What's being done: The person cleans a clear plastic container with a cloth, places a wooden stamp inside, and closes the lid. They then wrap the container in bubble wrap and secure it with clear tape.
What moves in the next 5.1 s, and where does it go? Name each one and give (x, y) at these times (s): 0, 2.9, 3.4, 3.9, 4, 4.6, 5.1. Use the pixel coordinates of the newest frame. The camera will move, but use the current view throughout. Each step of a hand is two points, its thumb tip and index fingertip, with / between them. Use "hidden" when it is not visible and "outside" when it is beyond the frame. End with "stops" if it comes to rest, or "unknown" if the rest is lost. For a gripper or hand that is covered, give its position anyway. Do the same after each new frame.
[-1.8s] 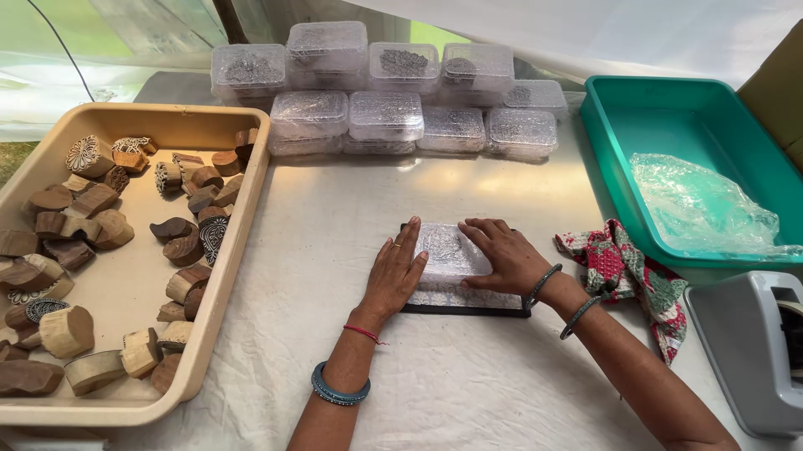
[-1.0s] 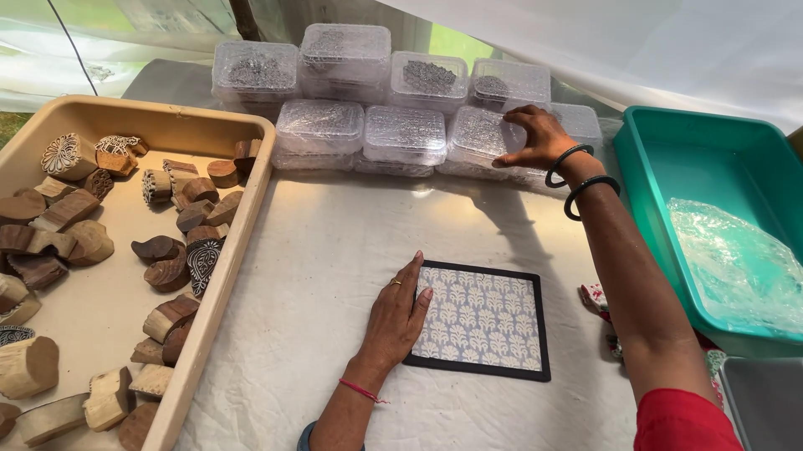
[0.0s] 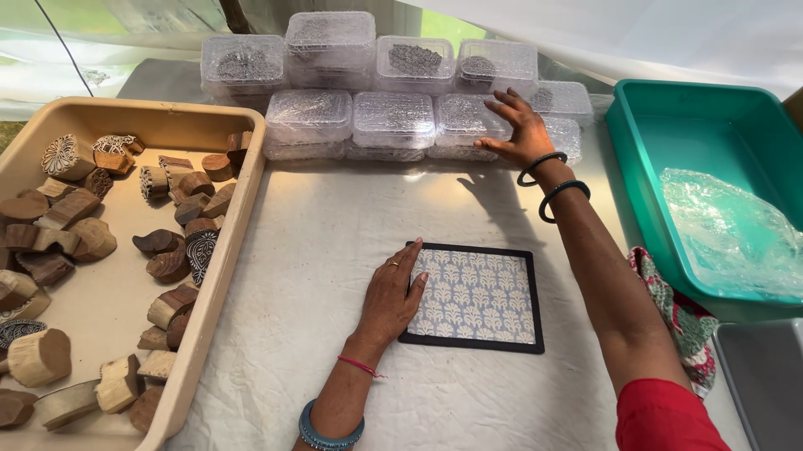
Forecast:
clear hinged plastic container: hidden outside outside outside outside (437, 348) (475, 302)
red patterned cloth: (678, 316) hidden hidden hidden hidden (591, 275) (596, 290)
left hand: (424, 274)/(419, 241) outside outside outside outside (414, 405)/(375, 310) (423, 285)/(434, 276)

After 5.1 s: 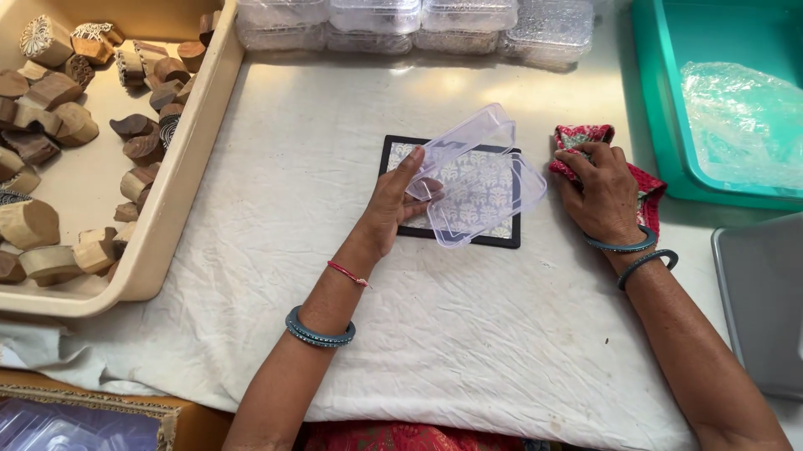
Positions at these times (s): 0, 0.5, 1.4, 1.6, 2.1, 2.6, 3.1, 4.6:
clear hinged plastic container: (477, 182) (506, 165) (451, 197) (445, 176) (451, 191) (461, 177) (448, 180) (448, 175)
red patterned cloth: (605, 169) (538, 201) (497, 118) (523, 128) (483, 115) (490, 179) (455, 164) (518, 196)
left hand: (422, 157)/(440, 164) (465, 195)/(474, 176) (426, 169)/(431, 168) (402, 161)/(415, 166) (434, 181)/(442, 166) (432, 184)/(438, 159) (416, 159)/(444, 156) (409, 175)/(421, 137)
right hand: (561, 176)/(561, 153) (520, 192)/(537, 154) (490, 150)/(496, 130) (523, 117)/(536, 104) (474, 141)/(469, 110) (433, 205)/(423, 177) (454, 196)/(441, 171) (522, 180)/(514, 167)

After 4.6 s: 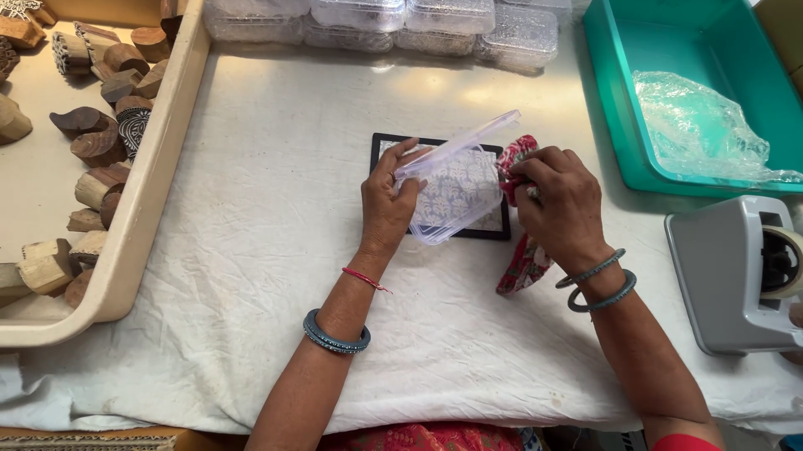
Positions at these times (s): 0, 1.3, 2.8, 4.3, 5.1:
clear hinged plastic container: (452, 182) (441, 140) (436, 135) (426, 139) (477, 173)
red patterned cloth: (519, 200) (439, 260) (428, 212) (494, 169) (477, 200)
left hand: (412, 182)/(425, 145) (406, 160)/(422, 160) (404, 138)/(416, 170) (390, 135)/(417, 149) (457, 161)/(449, 124)
right hand: (523, 186)/(516, 174) (424, 234)/(417, 228) (423, 203)/(421, 179) (520, 150)/(507, 137) (487, 171)/(465, 145)

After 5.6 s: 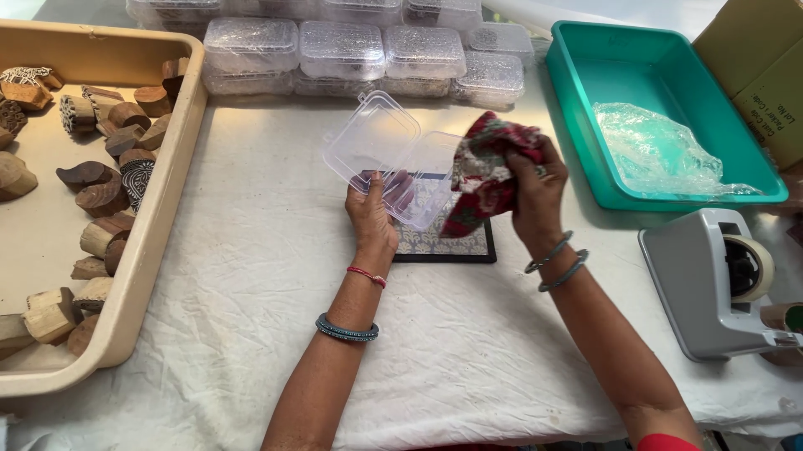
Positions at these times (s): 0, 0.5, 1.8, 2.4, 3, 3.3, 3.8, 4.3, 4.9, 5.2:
clear hinged plastic container: (395, 165) (388, 167) (422, 138) (421, 159) (438, 227) (403, 237) (434, 218) (422, 220) (388, 175) (419, 186)
red patterned cloth: (489, 169) (443, 178) (441, 172) (468, 166) (530, 150) (435, 195) (497, 188) (515, 185) (506, 227) (469, 214)
left hand: (379, 171)/(376, 172) (375, 177)/(372, 173) (418, 187)/(423, 176) (427, 198)/(431, 189) (422, 196)/(419, 170) (417, 192)/(414, 180) (412, 174)/(408, 167) (414, 177)/(400, 176) (357, 157)/(338, 127) (392, 176)/(388, 169)
right hand: (511, 156)/(514, 138) (462, 177)/(459, 160) (429, 200)/(429, 170) (469, 173)/(470, 149) (550, 151)/(551, 130) (428, 232)/(413, 214) (510, 195)/(501, 170) (528, 186)/(522, 168) (522, 220)/(516, 200) (479, 217)/(471, 188)

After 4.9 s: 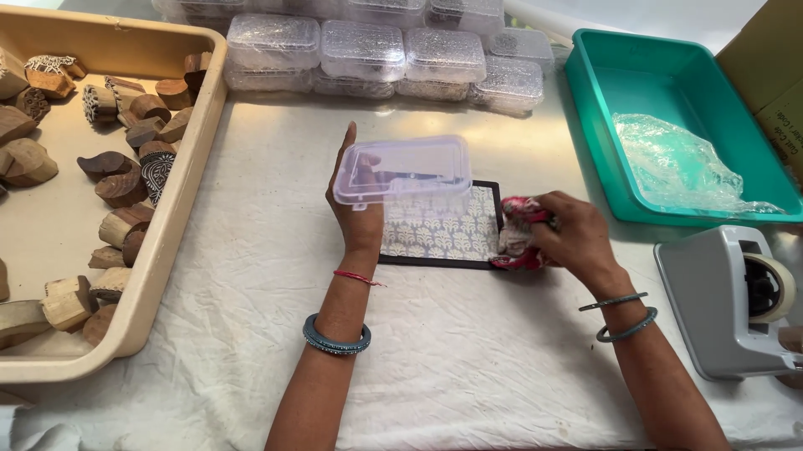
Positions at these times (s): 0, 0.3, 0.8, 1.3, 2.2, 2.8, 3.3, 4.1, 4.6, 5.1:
clear hinged plastic container: (404, 175) (434, 187) (431, 168) (453, 180) (588, 181) (444, 157) (403, 174) (450, 198) (454, 185) (452, 184)
red patterned cloth: (522, 232) (494, 219) (496, 200) (470, 195) (642, 232) (636, 207) (553, 213) (673, 264) stops
left hand: (373, 156)/(356, 125) (408, 176)/(403, 169) (405, 166)/(412, 178) (429, 167)/(419, 173) (547, 168)/(535, 157) (420, 140)/(416, 157) (370, 177)/(380, 183) (425, 206)/(401, 179) (423, 221)/(401, 184) (140, 113)/(133, 106)
right hand: (538, 225)/(532, 204) (495, 221)/(489, 191) (498, 197)/(496, 165) (473, 208)/(471, 192) (536, 215)/(527, 203) (602, 232)/(602, 212) (458, 212)/(458, 199) (474, 247)/(471, 234) (468, 241)/(467, 217) (465, 242)/(474, 202)

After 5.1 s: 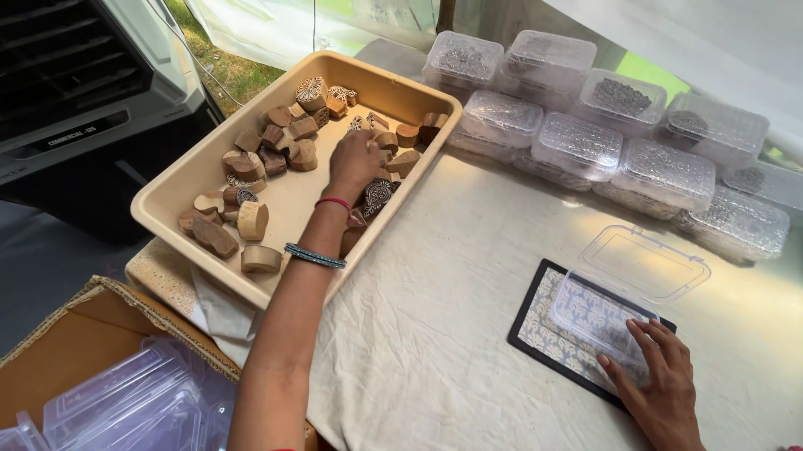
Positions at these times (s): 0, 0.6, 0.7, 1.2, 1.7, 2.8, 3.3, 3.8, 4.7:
red patterned cloth: outside outside outside outside outside outside (759, 408) (705, 420) (733, 393)
dark carved wooden stamp: (432, 127) (432, 127) (432, 127) (431, 112) (512, 156) (567, 320) (642, 353) (626, 355) (645, 376)
left hand: (375, 142)/(372, 136) (352, 142)/(351, 124) (343, 138)/(338, 122) (427, 128)/(423, 108) (464, 134)/(495, 124) (552, 283)/(577, 291) (616, 321)/(639, 330) (607, 304)/(643, 319) (640, 352)/(634, 343)
right hand: (602, 361)/(630, 324) (595, 356)/(615, 328) (596, 356)/(616, 328) (597, 358)/(613, 333) (593, 356)/(607, 333) outside (608, 395)/(624, 379) (645, 430)/(652, 411) (729, 362)/(700, 353)

